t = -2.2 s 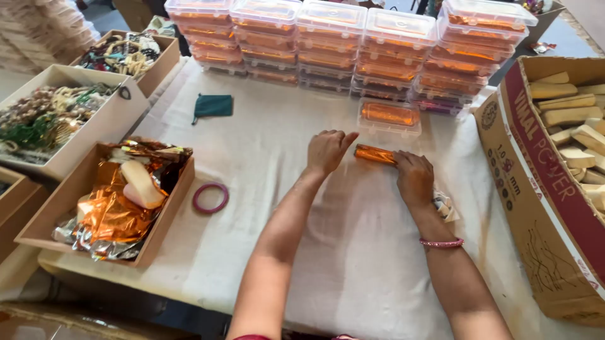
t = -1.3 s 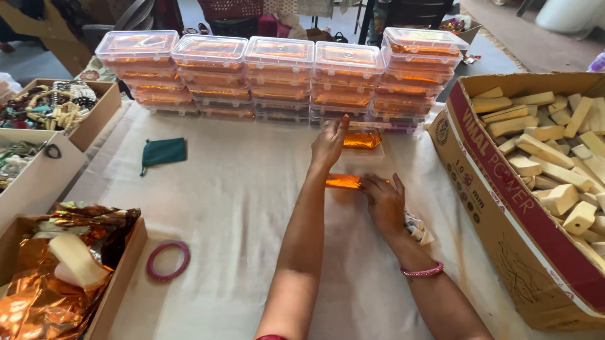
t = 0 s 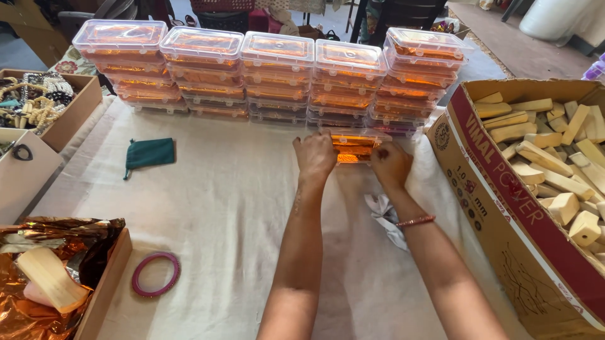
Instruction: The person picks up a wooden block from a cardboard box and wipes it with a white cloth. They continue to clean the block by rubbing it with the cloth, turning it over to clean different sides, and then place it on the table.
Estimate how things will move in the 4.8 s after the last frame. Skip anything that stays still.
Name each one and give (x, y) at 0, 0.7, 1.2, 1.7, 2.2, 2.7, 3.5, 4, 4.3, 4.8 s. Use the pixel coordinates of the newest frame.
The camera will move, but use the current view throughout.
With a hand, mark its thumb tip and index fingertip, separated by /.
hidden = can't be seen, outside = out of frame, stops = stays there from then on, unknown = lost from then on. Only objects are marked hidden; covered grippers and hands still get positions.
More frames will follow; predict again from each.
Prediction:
clear plastic lidded box: (354, 148) (356, 147) (348, 86) (350, 37) (332, 47) stops
left hand: (336, 152)/(326, 137) (340, 184)/(316, 153) (341, 183)/(321, 160) (341, 182)/(321, 159) (317, 181)/(299, 163) (306, 188)/(288, 166) (305, 194)/(289, 170) stops
right hand: (375, 151)/(378, 149) (366, 165)/(358, 156) (371, 109)/(366, 94) (368, 48)/(360, 41) (428, 45)/(430, 34) outside (469, 167)/(480, 151) (510, 173)/(505, 149) (553, 136)/(559, 126) (488, 197)/(463, 154)

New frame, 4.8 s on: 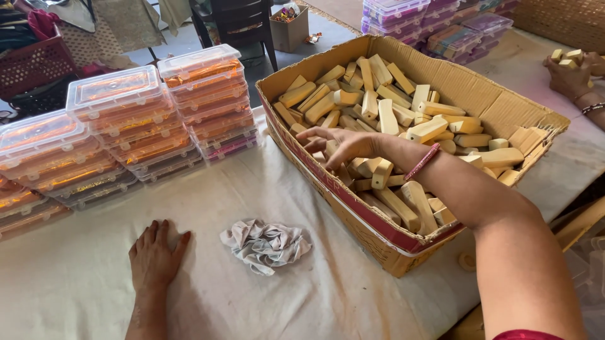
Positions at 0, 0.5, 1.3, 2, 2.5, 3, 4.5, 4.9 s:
white cloth: (266, 245) (266, 245) (266, 245) (266, 245) (266, 245) (266, 245) (195, 258) (165, 300)
pale wooden block: hidden hidden (341, 156) (355, 156) hidden hidden (212, 249) (191, 234)
left hand: (188, 234)/(164, 220) (190, 234)/(167, 220) (191, 229)/(167, 216) (199, 235)/(184, 221) unknown
right hand: (323, 169)/(296, 136) (352, 171)/(331, 161) (365, 168)/(332, 154) (372, 169)/(355, 156) (356, 143)/(361, 119) (351, 126)/(354, 100) (224, 236)/(209, 237) (195, 280)/(182, 275)

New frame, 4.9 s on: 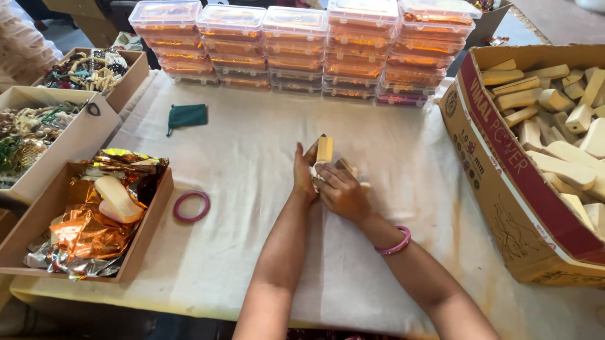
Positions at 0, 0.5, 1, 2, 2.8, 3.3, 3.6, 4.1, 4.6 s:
white cloth: (321, 174) (331, 154) (339, 152) (331, 157) (330, 153) (337, 143) (327, 158) (330, 155) (315, 166)
pale wooden block: (324, 153) (329, 163) (333, 166) (326, 175) (325, 161) (328, 161) (329, 142) (327, 144) (325, 151)
left hand: (301, 144)/(326, 137) (301, 141)/(334, 137) (308, 138)/(339, 131) (294, 151)/(330, 142) (298, 137)/(333, 128) (295, 137)/(332, 132) (293, 135)/(329, 126) (320, 145)/(321, 126) (317, 149)/(322, 137)
right hand: (323, 183)/(318, 174) (331, 171)/(325, 160) (343, 170)/(338, 160) (333, 174)/(330, 162) (333, 168)/(332, 154) (337, 164)/(332, 148) (333, 171)/(325, 160) (338, 171)/(329, 154) (330, 180)/(317, 171)

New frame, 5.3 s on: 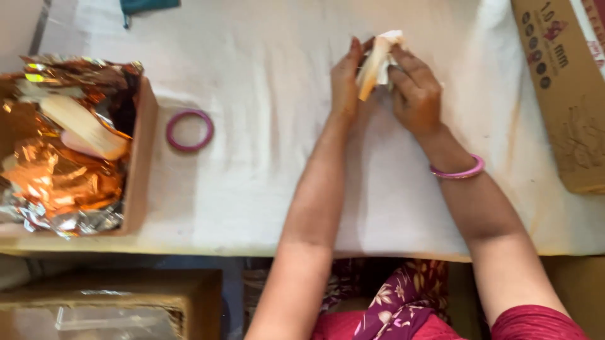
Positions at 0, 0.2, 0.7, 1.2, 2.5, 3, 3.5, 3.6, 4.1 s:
white cloth: (388, 55) (373, 71) (377, 58) (371, 52) (393, 19) (448, 21) (424, 52) (423, 51) (432, 15)
pale wooden block: (372, 71) (379, 51) (391, 41) (387, 35) (379, 60) (406, 32) (364, 72) stops
pale wooden block: (439, 51) (439, 51) (439, 51) (439, 51) (439, 51) (439, 51) (444, 23) (444, 15) (433, 37)
left hand: (353, 41)/(376, 38) (351, 40)/(380, 37) (346, 24)/(384, 27) (338, 26)/(387, 18) (372, 29)/(383, 14) (408, 24)/(406, 6) (415, 38)/(408, 11) (408, 29)/(402, 7) (407, 26)/(417, 19)
right hand: (395, 78)/(388, 72) (387, 87)/(381, 85) (384, 78)/(380, 69) (385, 76)/(376, 66) (401, 63)/(393, 40) (444, 29)/(451, 4) (423, 32)/(422, 22) (422, 34)/(421, 19) (430, 45)/(437, 11)

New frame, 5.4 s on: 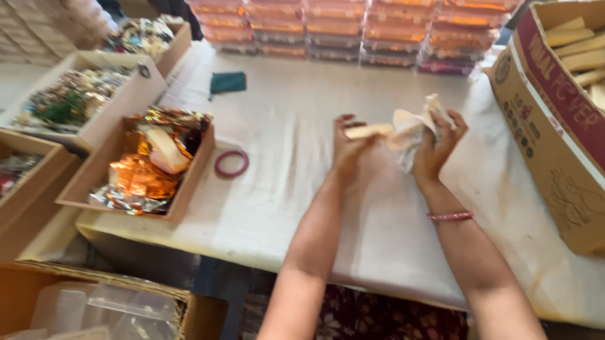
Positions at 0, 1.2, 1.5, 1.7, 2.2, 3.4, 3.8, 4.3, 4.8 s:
white cloth: (414, 130) (401, 106) (373, 123) (381, 134) (388, 148) (394, 127) (428, 128) (380, 143) (367, 137)
pale wooden block: (370, 131) (387, 147) (368, 131) (378, 145) (359, 132) (384, 151) (391, 138) (371, 125) (362, 127)
left hand: (374, 134)/(354, 117) (381, 134)/(391, 125) (372, 136)/(378, 128) (374, 141)/(374, 128) (350, 127)/(348, 116) (385, 135)/(398, 128) (364, 125)/(359, 114) (367, 126)/(368, 119) (344, 122)/(370, 117)
right hand: (428, 128)/(427, 117) (402, 134)/(402, 116) (372, 154)/(372, 136) (381, 150)/(382, 135) (381, 156)/(388, 134) (391, 136)/(397, 123) (415, 127)/(427, 116) (376, 153)/(377, 134) (366, 154)/(365, 133)

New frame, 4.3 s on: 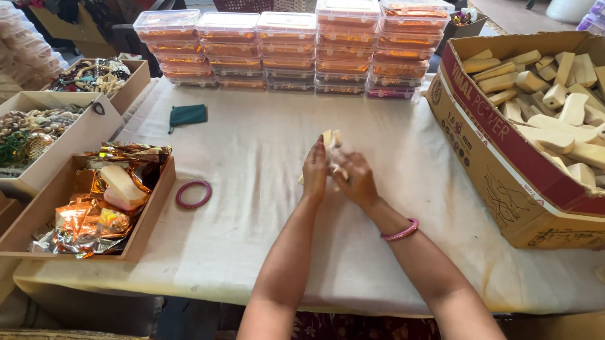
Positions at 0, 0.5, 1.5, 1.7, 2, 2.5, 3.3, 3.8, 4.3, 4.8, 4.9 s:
white cloth: (337, 161) (323, 157) (321, 144) (321, 144) (328, 150) (348, 138) (319, 167) (319, 166) (320, 161) (320, 157) (329, 149)
pale wooden block: (328, 144) (319, 147) (322, 138) (319, 165) (323, 169) (335, 162) (323, 150) stops
left hand: (323, 146)/(324, 140) (301, 143)/(325, 138) (310, 146)/(325, 142) (304, 146)/(326, 142) (305, 143)/(335, 143) (325, 150)/(333, 148) (312, 151)/(319, 138) (295, 146)/(323, 138) (295, 147)/(326, 138) (298, 146)/(325, 139) (302, 146)/(330, 139)
right hand: (334, 171)/(332, 153) (324, 172)/(321, 153) (322, 168)/(321, 154) (325, 167)/(320, 157) (333, 171)/(326, 161) (344, 157)/(341, 146) (327, 185)/(320, 177) (328, 184)/(320, 175) (322, 180)/(321, 172) (323, 180)/(320, 172) (330, 171)/(329, 160)

